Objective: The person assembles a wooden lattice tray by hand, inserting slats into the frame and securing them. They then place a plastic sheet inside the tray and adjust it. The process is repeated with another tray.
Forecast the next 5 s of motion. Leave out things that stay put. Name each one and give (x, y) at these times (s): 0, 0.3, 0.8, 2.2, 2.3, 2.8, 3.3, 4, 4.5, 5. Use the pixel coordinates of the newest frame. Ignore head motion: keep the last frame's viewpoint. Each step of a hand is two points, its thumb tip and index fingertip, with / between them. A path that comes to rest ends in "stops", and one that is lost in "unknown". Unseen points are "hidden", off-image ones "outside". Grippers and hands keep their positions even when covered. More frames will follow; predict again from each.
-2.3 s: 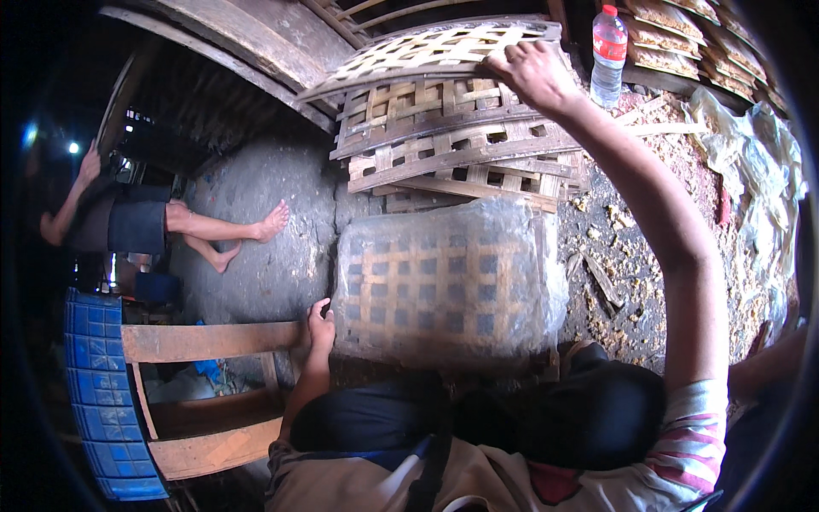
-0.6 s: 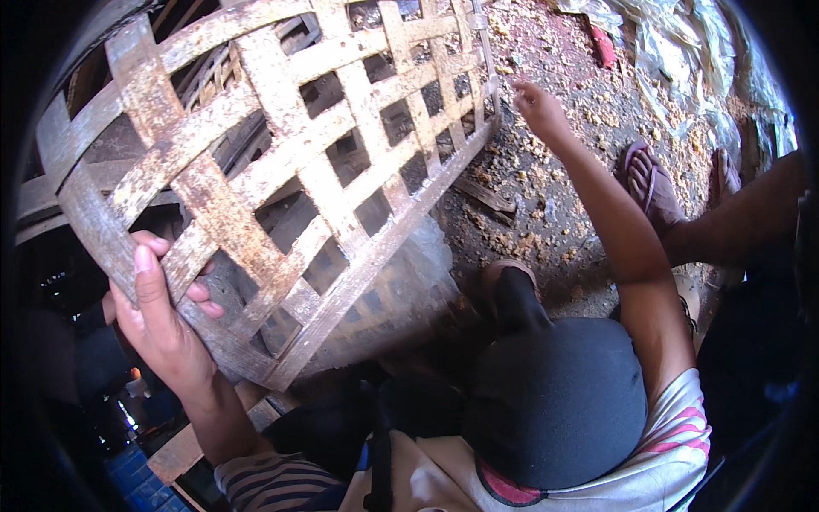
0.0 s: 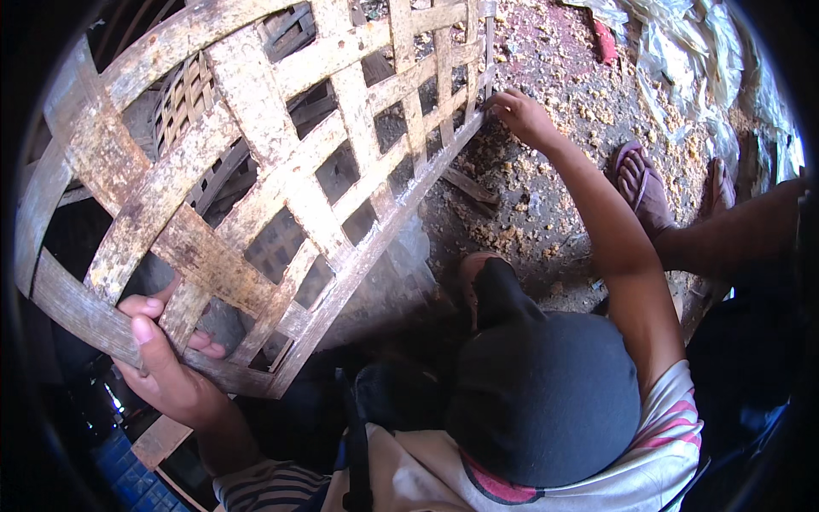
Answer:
woven bamboo lattice tray: (297, 160) (296, 158) (296, 163) (300, 164) (297, 165) (300, 160) (294, 160) (288, 166) (284, 169) (285, 171)
left hand: (129, 313)/(144, 298) (128, 311)/(143, 300) (120, 297)/(135, 285) (129, 310)/(141, 299) (129, 312)/(140, 299) (131, 314)/(141, 304) (126, 305)/(138, 289) (131, 298)/(140, 283) stops
right hand: (493, 111)/(487, 107) (480, 111)/(475, 111) (467, 110)/(459, 111) (465, 129)/(464, 124) (462, 129)/(462, 124) (457, 125)/(461, 128) (468, 132)/(468, 128) (456, 134)/(460, 133) (476, 125)/(477, 121) (439, 154)/(435, 157)

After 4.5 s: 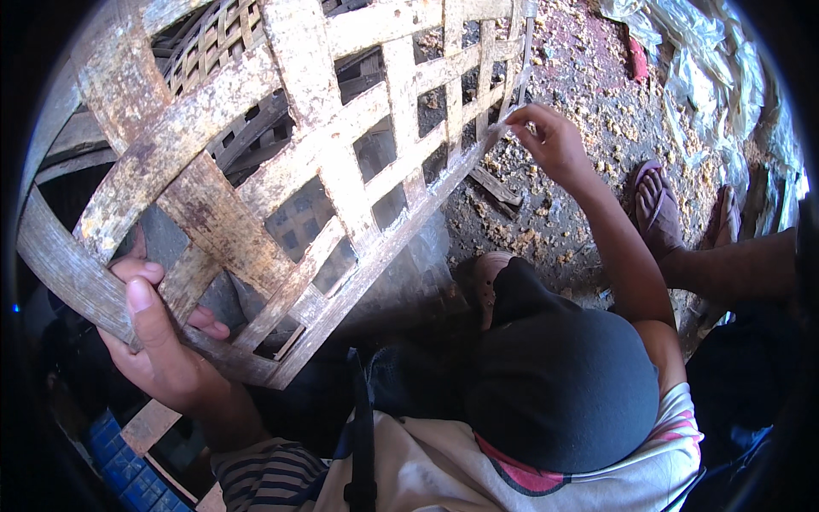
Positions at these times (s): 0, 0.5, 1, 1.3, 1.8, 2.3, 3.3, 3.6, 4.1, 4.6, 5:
woven bamboo lattice tray: (326, 148) (328, 151) (333, 153) (335, 153) (342, 151) (341, 152) (341, 158) (343, 157) (334, 158) (340, 154) (344, 153)
left hand: (122, 281)/(140, 260) (128, 286)/(145, 264) (136, 293)/(150, 275) (138, 299)/(153, 280) (146, 304)/(145, 278) (141, 305)/(148, 281) (149, 311)/(154, 290) (149, 312)/(150, 286) (144, 308)/(147, 288) (144, 313)/(137, 288) (141, 313)/(155, 294)
right hand: (512, 129)/(513, 125) (474, 153)/(468, 155) (479, 161)/(478, 156) (483, 163)/(479, 158) (461, 176)/(468, 168) (451, 180)/(449, 185) (437, 210)/(438, 204) (444, 189)/(449, 195) (479, 179)/(474, 176) (456, 193)/(457, 185) (437, 212)/(443, 196)

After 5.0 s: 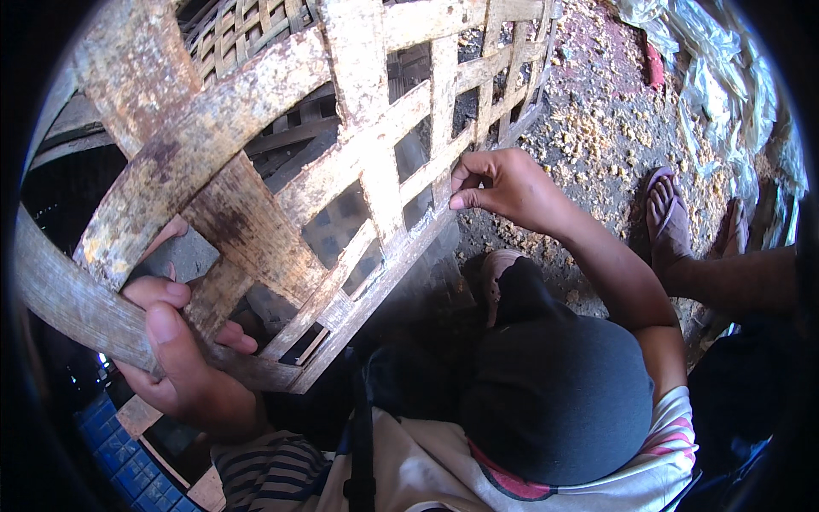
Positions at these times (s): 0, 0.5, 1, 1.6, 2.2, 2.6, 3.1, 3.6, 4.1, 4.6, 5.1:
woven bamboo lattice tray: (362, 141) (352, 136) (359, 133) (368, 136) (376, 144) (368, 132) (374, 131) (379, 137) (362, 130) (331, 126) (318, 123)
left hand: (145, 297)/(159, 278) (134, 274)/(155, 264) (134, 277)/(155, 266) (134, 292)/(157, 286) (141, 307)/(157, 275) (126, 273)/(149, 248) (112, 279)/(135, 248) (135, 296)/(142, 270) (139, 277)/(141, 250) (128, 241)/(141, 231) (127, 223)/(138, 214)
right hand: (450, 206)/(457, 191) (510, 160)/(509, 162) (490, 161)/(488, 157) (485, 180)/(469, 159) (486, 168)/(482, 166) (480, 172)/(490, 171) (462, 207)/(459, 198) (462, 204)/(459, 200) (456, 212)/(463, 204) (479, 195)/(499, 183) (453, 181)/(456, 176)

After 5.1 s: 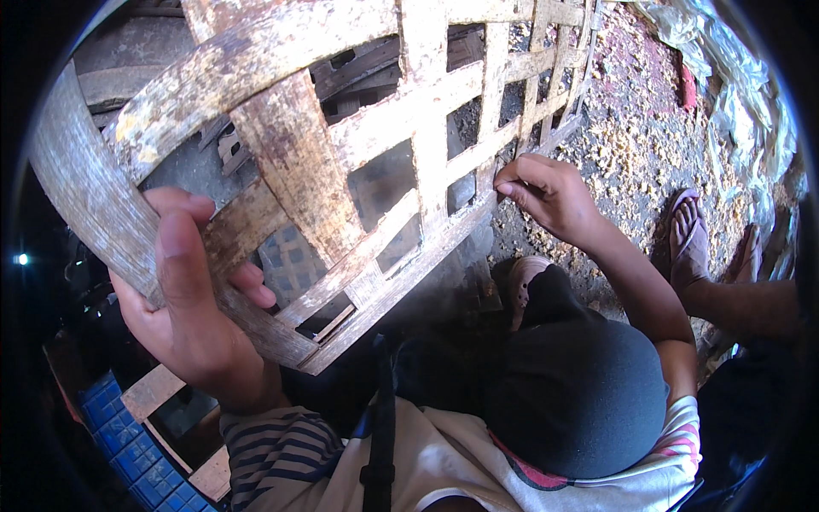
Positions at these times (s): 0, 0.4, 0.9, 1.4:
left hand: (164, 208)/(175, 196) (164, 187)/(185, 180) (167, 191)/(185, 183) (169, 203)/(193, 194)
right hand: (503, 188)/(505, 183) (490, 196)/(489, 191) (470, 214)/(458, 214) (456, 233)/(457, 230)

